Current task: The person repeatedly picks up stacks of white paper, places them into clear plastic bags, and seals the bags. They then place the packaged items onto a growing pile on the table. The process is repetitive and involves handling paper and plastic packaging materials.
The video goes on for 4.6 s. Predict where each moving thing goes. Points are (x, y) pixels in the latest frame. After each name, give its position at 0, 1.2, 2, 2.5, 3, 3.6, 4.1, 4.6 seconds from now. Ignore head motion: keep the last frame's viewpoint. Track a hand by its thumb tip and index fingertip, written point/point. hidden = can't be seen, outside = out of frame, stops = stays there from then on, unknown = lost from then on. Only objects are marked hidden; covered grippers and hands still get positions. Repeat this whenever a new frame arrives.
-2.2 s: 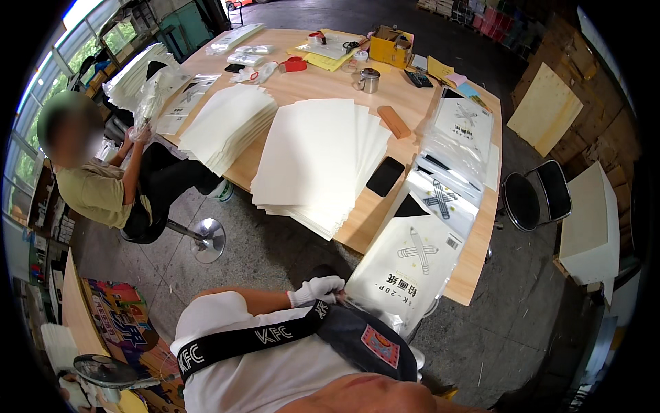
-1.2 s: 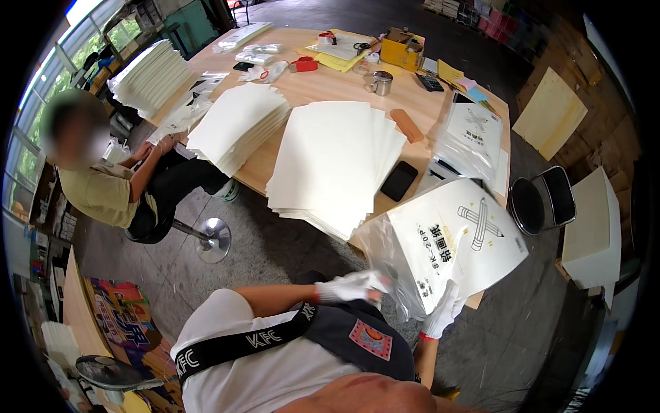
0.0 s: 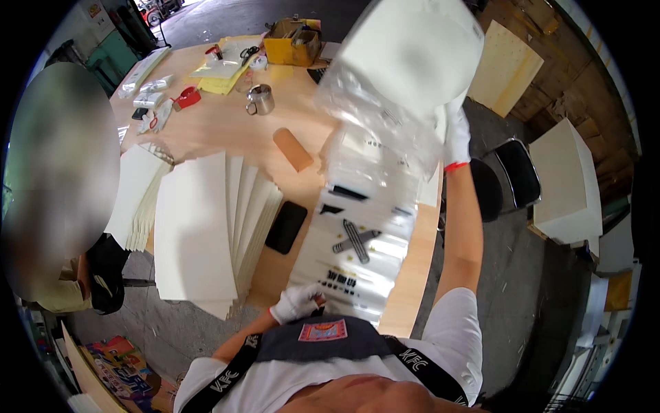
printed plastic bag of paper: (404, 72) (382, 139) stops
clear printed plastic bag: (351, 253) (356, 253) (342, 267) (356, 277) (337, 280) stops
stack of white paper: (194, 227) (194, 227) (194, 227) (194, 227) (194, 227) (199, 240) (218, 285) (240, 282)
left hand: (324, 300)/(319, 298) (336, 303)/(335, 298) (318, 247)/(328, 240) (360, 311)/(376, 303) (269, 345)/(269, 336) (239, 326)/(235, 311) (180, 327)/(189, 315) (241, 367)/(232, 346)
right hand: (450, 101)/(444, 96) (401, 314)/(408, 300) (347, 299)/(346, 302) (341, 275)/(351, 262) (302, 353)/(297, 349) (225, 287)/(234, 298) (252, 318)/(251, 301) (231, 342)/(238, 322)

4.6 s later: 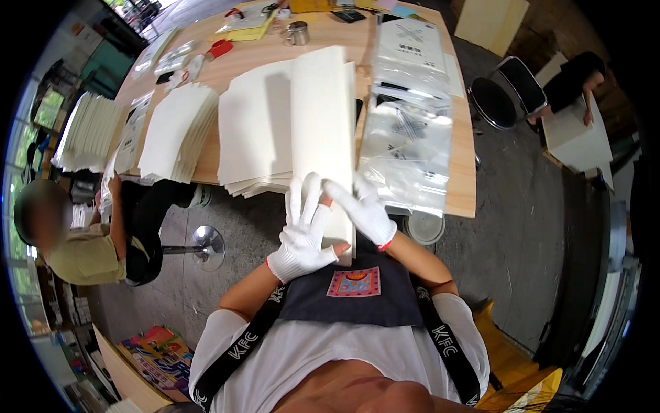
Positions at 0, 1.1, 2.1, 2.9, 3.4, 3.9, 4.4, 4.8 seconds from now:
clear printed plastic bag: (407, 145) (427, 122) (393, 176) (387, 190) (415, 158) (447, 110) outside (408, 31)
stack of white paper: (323, 145) (443, 207) (393, 187) (388, 185) (421, 154) (454, 92) outside (406, 23)
left hand: (337, 233)/(332, 190) (430, 177)/(438, 175) (386, 236)/(389, 230) (343, 224)/(333, 226) (352, 239)/(357, 227) (402, 238)/(397, 230) (386, 185)/(377, 186) (387, 190)/(380, 192)
right hand: (329, 189)/(331, 173) (447, 232)/(449, 226) (426, 224)/(435, 218) (418, 229)/(407, 229) (431, 208)/(431, 199) (476, 166)/(485, 154) outside (433, 44)/(435, 44)

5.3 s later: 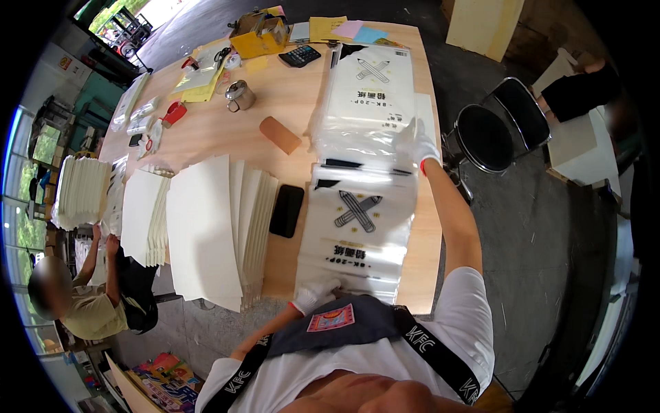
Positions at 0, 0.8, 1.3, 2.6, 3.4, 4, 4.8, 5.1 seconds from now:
clear printed plastic bag: (368, 95) (367, 113) stops
clear printed plastic bag: (355, 229) (358, 236) (359, 244) (340, 259) (340, 259) (340, 259) (338, 263) (371, 259)
stack of white paper: (203, 229) (203, 229) (203, 229) (208, 231) (247, 272) (290, 269) (376, 326) (369, 288)
left hand: (337, 294)/(340, 288) (345, 286)/(344, 283) (348, 270)/(350, 268) (259, 319)/(254, 309) (218, 309)/(225, 299) (274, 359)/(261, 332) (337, 345)/(354, 345) (350, 356)/(360, 360)
right hand: (401, 144)/(421, 118) (343, 326)/(352, 315) (356, 286)/(355, 279) (248, 287)/(262, 289) (281, 329)/(287, 318) (268, 335)/(270, 319) (375, 348)/(379, 343) (365, 314)/(374, 304)

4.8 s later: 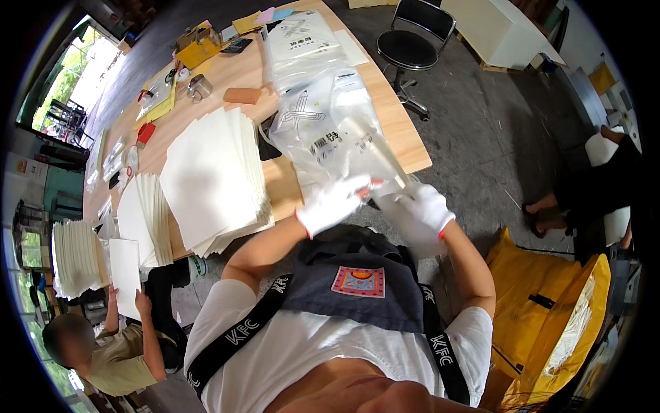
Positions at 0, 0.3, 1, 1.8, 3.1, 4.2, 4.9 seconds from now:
clear printed plastic bag: (325, 129) (350, 122) (331, 158) (337, 173) (319, 104) (298, 47) (301, 46)
stack of white paper: (390, 181) (365, 159) (338, 184) (337, 169) (319, 101) (296, 44) hidden
clear printed plastic bag: hidden (305, 102) (305, 102) (305, 102) (305, 102) (305, 102) (325, 120)
left hand: (362, 193)/(377, 185) (379, 195)/(391, 189) (307, 213)/(303, 208) (303, 223)/(300, 221) (319, 167)/(311, 152) (276, 66)/(265, 68) (348, 188)/(345, 180)
right hand: (401, 198)/(402, 196) (373, 174)/(375, 163) (392, 202)/(396, 197) (412, 215)/(409, 211) (361, 156)/(355, 151) (340, 46)/(350, 46) (398, 158)/(393, 155)

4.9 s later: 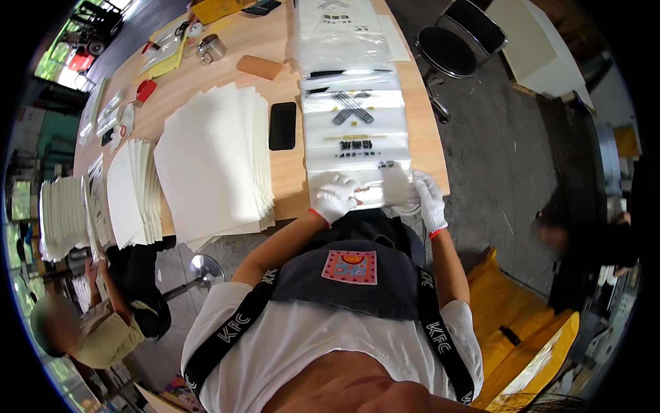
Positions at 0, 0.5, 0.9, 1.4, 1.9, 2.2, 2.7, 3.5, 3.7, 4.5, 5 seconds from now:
clear printed plastic bag: (356, 134) (357, 147) (369, 145) (378, 138) (332, 165) (332, 165) (332, 165) (332, 165) (365, 140) (389, 150) (359, 177)
stack of white paper: (208, 165) (208, 165) (208, 165) (208, 165) (208, 165) (209, 172) (250, 205) (407, 160) (454, 206) (387, 182) (359, 195)
left hand: (359, 198)/(357, 189) (365, 171)/(362, 173) (354, 119)/(357, 117) (385, 137)/(395, 120) (289, 245)/(283, 234) (273, 249)/(265, 240) (215, 262)/(235, 249) (338, 238)/(321, 196) (387, 171)/(373, 131) (398, 243)/(418, 247) (375, 233)/(381, 232)
right hand: (418, 180)/(413, 174) (390, 229)/(384, 222) (378, 162)/(378, 168) (357, 145)/(354, 128) (304, 217)/(303, 215) (255, 207)/(266, 208) (304, 256)/(313, 257) (389, 234)/(389, 218) (446, 249)/(452, 233) (395, 180)/(391, 176) (385, 236)/(399, 221)

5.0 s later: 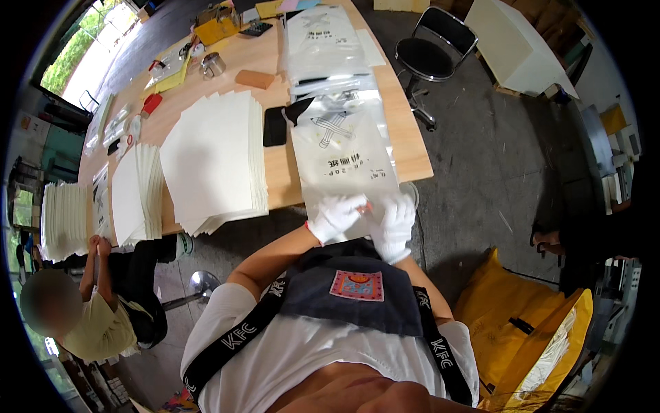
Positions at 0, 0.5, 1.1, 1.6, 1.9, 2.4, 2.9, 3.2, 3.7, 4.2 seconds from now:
clear printed plastic bag: (343, 155) (345, 187) (328, 184) (330, 68) (280, 11) outside (324, 31) (324, 40) stops
stack of white paper: (345, 176) (345, 185) (331, 179) (346, 60) (286, 5) outside (322, 33) hidden hidden hidden
clear printed plastic bag: hidden (345, 149) (345, 149) (345, 149) (345, 149) (345, 149) (345, 149) (345, 149) (348, 136) (343, 123)
left hand: (362, 207)/(368, 206) (302, 239)/(297, 242) (278, 225)/(270, 229) (351, 184)/(346, 164) (358, 105)/(345, 111) (335, 151)/(328, 153) (338, 175)/(332, 177) (341, 188)/(339, 180) (353, 174)/(352, 177) (342, 130)/(342, 125)
right hand: (372, 211)/(382, 192) (382, 251)/(390, 250) (368, 217)/(366, 206) (364, 121)/(372, 109) (357, 8)/(357, 2) outside/(337, 1) (347, 45)/(354, 39) (372, 83)/(372, 75) (382, 209)/(383, 200) (360, 151)/(364, 158)

